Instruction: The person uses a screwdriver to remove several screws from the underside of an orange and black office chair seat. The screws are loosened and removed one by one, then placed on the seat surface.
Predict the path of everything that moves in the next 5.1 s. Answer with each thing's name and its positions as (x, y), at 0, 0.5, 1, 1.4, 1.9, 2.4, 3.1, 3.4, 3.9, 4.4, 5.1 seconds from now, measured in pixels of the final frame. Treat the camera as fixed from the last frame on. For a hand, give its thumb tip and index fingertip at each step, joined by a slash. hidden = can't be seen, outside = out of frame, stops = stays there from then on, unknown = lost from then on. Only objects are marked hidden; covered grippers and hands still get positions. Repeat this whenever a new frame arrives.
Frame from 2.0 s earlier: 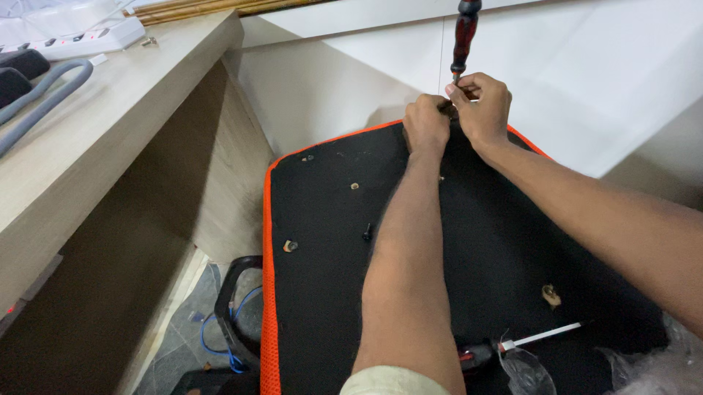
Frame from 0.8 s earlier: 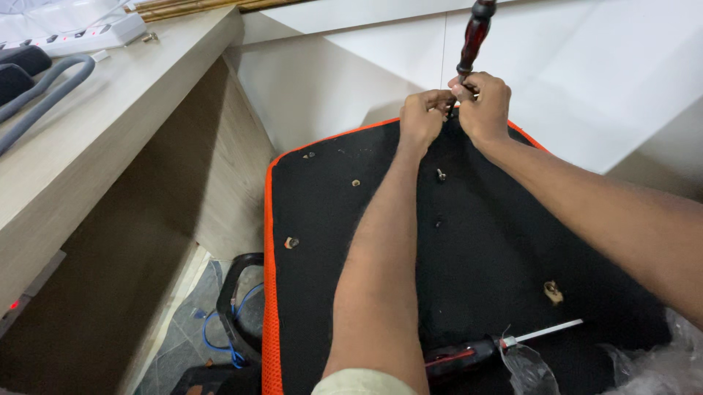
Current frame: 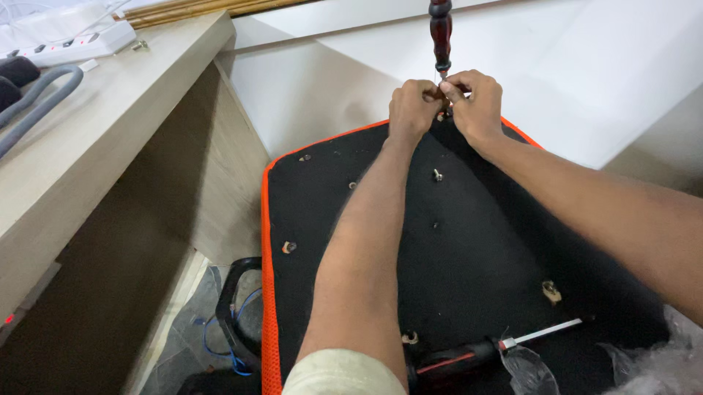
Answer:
red and black screwdriver: (442, 42) (450, 44) (461, 44) (476, 43) (487, 41) (474, 40) (469, 40) (461, 40) (464, 38) (457, 37) (466, 37)
left hand: (445, 99)/(440, 99) (447, 91)/(440, 74) (440, 93)/(442, 87) (448, 98)/(451, 92) (447, 98)/(452, 91) (438, 104)/(447, 82) (444, 103)/(448, 98) stops
right hand: (442, 85)/(444, 84) (453, 86)/(451, 85) (446, 82)/(452, 86) (455, 82)/(460, 88) (455, 79)/(457, 85) (454, 80)/(454, 73) (454, 82)/(453, 84) (451, 82)/(450, 79) (448, 79)/(456, 77) (452, 79)/(450, 82) (451, 81)/(456, 79)

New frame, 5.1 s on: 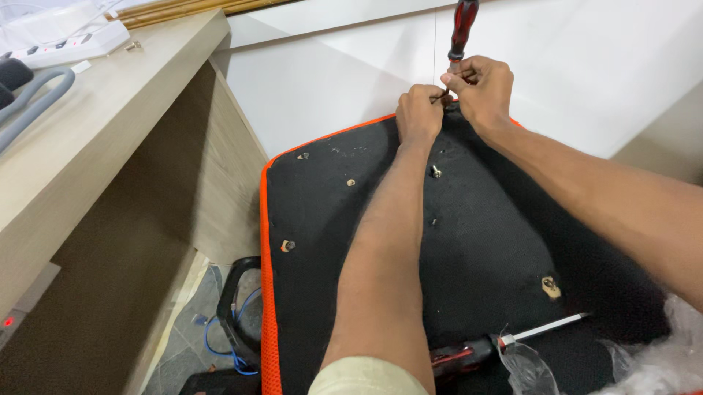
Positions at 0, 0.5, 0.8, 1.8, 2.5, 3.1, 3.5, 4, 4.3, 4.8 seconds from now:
red and black screwdriver: (460, 32) (457, 31) (461, 35) (463, 31) (460, 31) (457, 30) (461, 32) (443, 32) (456, 28) (451, 28)

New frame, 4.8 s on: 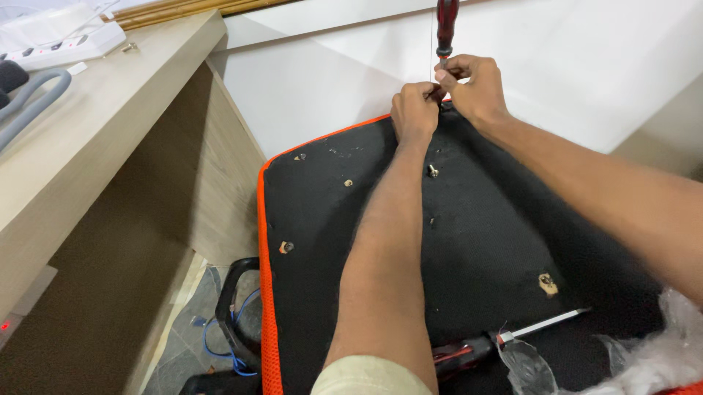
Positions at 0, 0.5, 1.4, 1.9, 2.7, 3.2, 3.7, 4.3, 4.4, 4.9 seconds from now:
red and black screwdriver: (446, 29) (455, 28) (460, 28) (454, 32) (453, 29) (459, 30) (458, 35) (506, 31) (520, 37) (530, 47)
left hand: (441, 87)/(439, 89) (441, 90)/(443, 93) (443, 90)/(443, 87) (444, 90)/(440, 93) (440, 92)/(443, 90) (448, 92)/(442, 94) (440, 92)/(443, 91) (437, 98)/(441, 93) (442, 98)/(440, 102) (453, 109)/(449, 116)
right hand: (440, 75)/(440, 71) (445, 74)/(444, 67) (449, 70)/(447, 63) (439, 73)/(441, 71) (446, 69)/(446, 60) (445, 72)/(452, 74) (447, 79)/(444, 75) (478, 73)/(479, 70) (490, 70)/(486, 69) (491, 74)/(488, 79)

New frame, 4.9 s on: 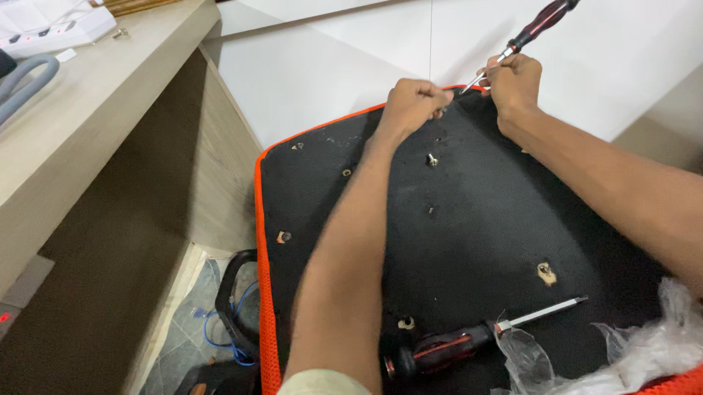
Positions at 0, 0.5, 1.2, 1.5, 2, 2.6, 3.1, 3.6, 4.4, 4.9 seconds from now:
red and black screwdriver: (531, 32) (519, 36) (559, 38) (581, 52) (561, 54) (533, 50) (513, 64) (480, 43) (492, 40) (486, 60)
black screw: hidden (420, 157) (413, 169) (411, 174) stops
orange and black chair seat: (453, 235) (453, 235) (453, 235) (441, 234) (437, 229) (432, 227) (433, 230) (421, 218) (421, 222) (424, 233)
left hand: (452, 96)/(448, 103) (424, 136)/(435, 141) (479, 111)/(480, 109) (503, 143)/(508, 123) (492, 148)/(494, 126) (488, 135)/(490, 118) (505, 120)/(509, 90) (481, 84)/(477, 79) (486, 90)/(486, 80) (490, 102)/(485, 91)
right hand: (491, 60)/(488, 66) (483, 74)/(480, 78) (529, 89)/(530, 90) (543, 104)/(546, 102) (530, 102)/(535, 97) (509, 103)/(515, 96) (507, 108)/(501, 106) (479, 101)/(475, 94) (487, 97)/(483, 91) (485, 110)/(478, 106)

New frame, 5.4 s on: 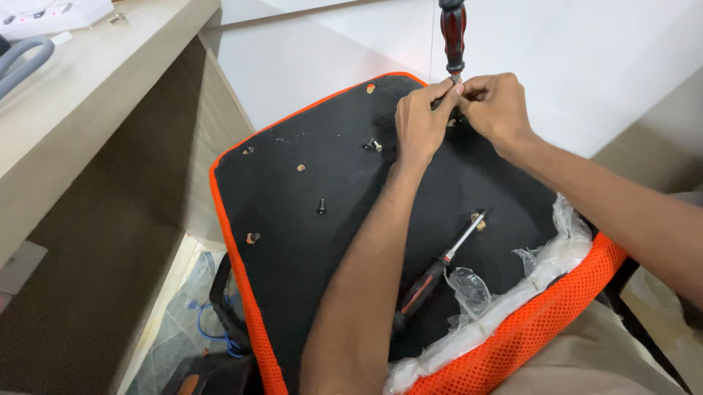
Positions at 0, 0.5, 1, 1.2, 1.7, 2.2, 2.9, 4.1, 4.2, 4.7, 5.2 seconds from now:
red and black screwdriver: (454, 46) (471, 48) (472, 46) (479, 44) (469, 45) (483, 47) (472, 46) (468, 48) (470, 52) (476, 49) (467, 54)
left hand: (461, 85)/(455, 77) (467, 90)/(463, 81) (469, 88)/(472, 79) (469, 90)/(469, 81) (466, 91)/(464, 81) (472, 92)/(467, 85) (468, 89)/(469, 80) (470, 89)/(464, 86) (472, 92)/(464, 90) (470, 94)/(467, 87) (473, 95)/(464, 96)
right hand: (457, 95)/(457, 96) (465, 100)/(460, 97) (461, 101)/(455, 98) (461, 101)/(460, 100) (463, 99)/(460, 100) (462, 101)/(458, 99) (467, 99)/(481, 83) (463, 106)/(464, 103) stops

